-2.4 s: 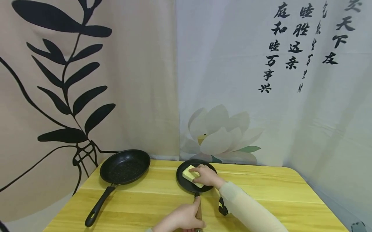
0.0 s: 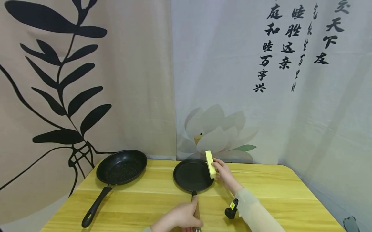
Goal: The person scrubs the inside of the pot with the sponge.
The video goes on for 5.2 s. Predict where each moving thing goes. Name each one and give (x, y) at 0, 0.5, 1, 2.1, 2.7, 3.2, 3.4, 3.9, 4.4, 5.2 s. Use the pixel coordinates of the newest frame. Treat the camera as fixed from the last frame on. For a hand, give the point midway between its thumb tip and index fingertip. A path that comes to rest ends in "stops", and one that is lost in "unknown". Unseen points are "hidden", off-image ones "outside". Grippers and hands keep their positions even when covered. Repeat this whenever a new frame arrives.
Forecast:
yellow sponge: (210, 164) (218, 165) (231, 165) (251, 165) (251, 163) (250, 160) (246, 160) (237, 156) (226, 153) (207, 153)
flat black pan with wooden handle: (194, 175) (200, 176) (213, 177) (235, 174) stops
left hand: (197, 209) (204, 211) (219, 211) (247, 207) (246, 206) (228, 197) (214, 193) (166, 185) (122, 182) (103, 192)
right hand: (209, 160) (216, 161) (229, 162) (249, 161) (250, 159) (250, 156) (246, 155) (236, 150) (224, 148) (203, 149)

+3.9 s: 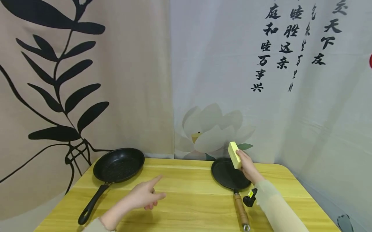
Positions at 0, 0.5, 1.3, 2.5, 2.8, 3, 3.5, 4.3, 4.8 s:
yellow sponge: (234, 155) (224, 152) (204, 152) (208, 153) (208, 153) (206, 155) (202, 156) (197, 156) (195, 157)
deep black frying pan with black handle: (119, 166) (119, 166) (119, 166) (143, 169) (147, 169) (147, 169) (152, 170) (169, 172) (175, 171)
left hand: (163, 184) (119, 180) (100, 190) (125, 196) (131, 197) (131, 197) (137, 198) (154, 200) (164, 200)
right hand: (233, 149) (222, 147) (201, 148) (204, 147) (204, 148) (202, 150) (198, 152) (193, 154) (191, 156)

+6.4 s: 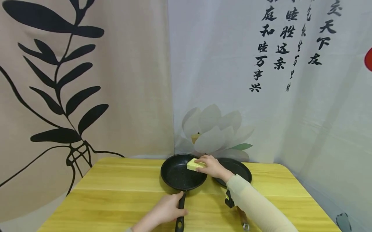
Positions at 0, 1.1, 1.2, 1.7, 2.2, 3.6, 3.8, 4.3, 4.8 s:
yellow sponge: (196, 166) (197, 175) (197, 176) (196, 178) (195, 181) (190, 182) (187, 182) (184, 181) (181, 180)
right hand: (192, 165) (192, 174) (192, 174) (191, 177) (190, 180) (183, 181) (181, 180) (175, 179) (173, 177)

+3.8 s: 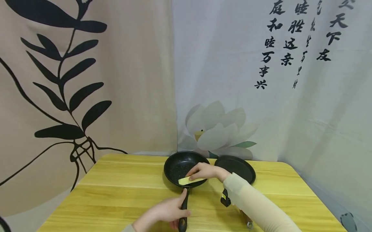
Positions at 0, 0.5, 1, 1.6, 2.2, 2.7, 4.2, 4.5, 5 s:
yellow sponge: (191, 180) (187, 178) (184, 178) (183, 177) (181, 176) (178, 175) (173, 169) (175, 167) (178, 162)
right hand: (184, 178) (179, 176) (176, 175) (175, 174) (173, 173) (171, 170) (168, 165) (169, 166) (173, 164)

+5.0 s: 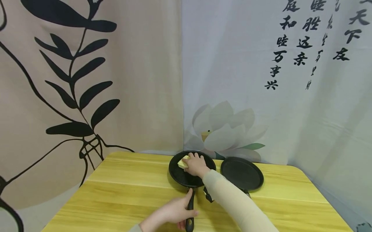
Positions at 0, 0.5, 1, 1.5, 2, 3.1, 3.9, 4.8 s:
yellow sponge: (184, 162) (189, 159) (198, 159) (202, 158) (207, 160) (209, 165) (212, 173) (212, 178)
right hand: (179, 164) (184, 162) (193, 160) (197, 160) (204, 162) (207, 166) (210, 174) (206, 180)

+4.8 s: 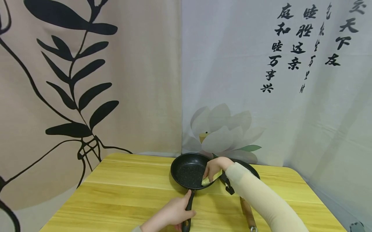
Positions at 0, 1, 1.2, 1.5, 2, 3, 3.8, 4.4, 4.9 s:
yellow sponge: (210, 179) (201, 183) (199, 182) (195, 182) (186, 180) (178, 171) (182, 171) stops
right hand: (203, 181) (191, 183) (189, 183) (185, 182) (177, 178) (171, 168) (174, 169) (176, 171) (177, 171)

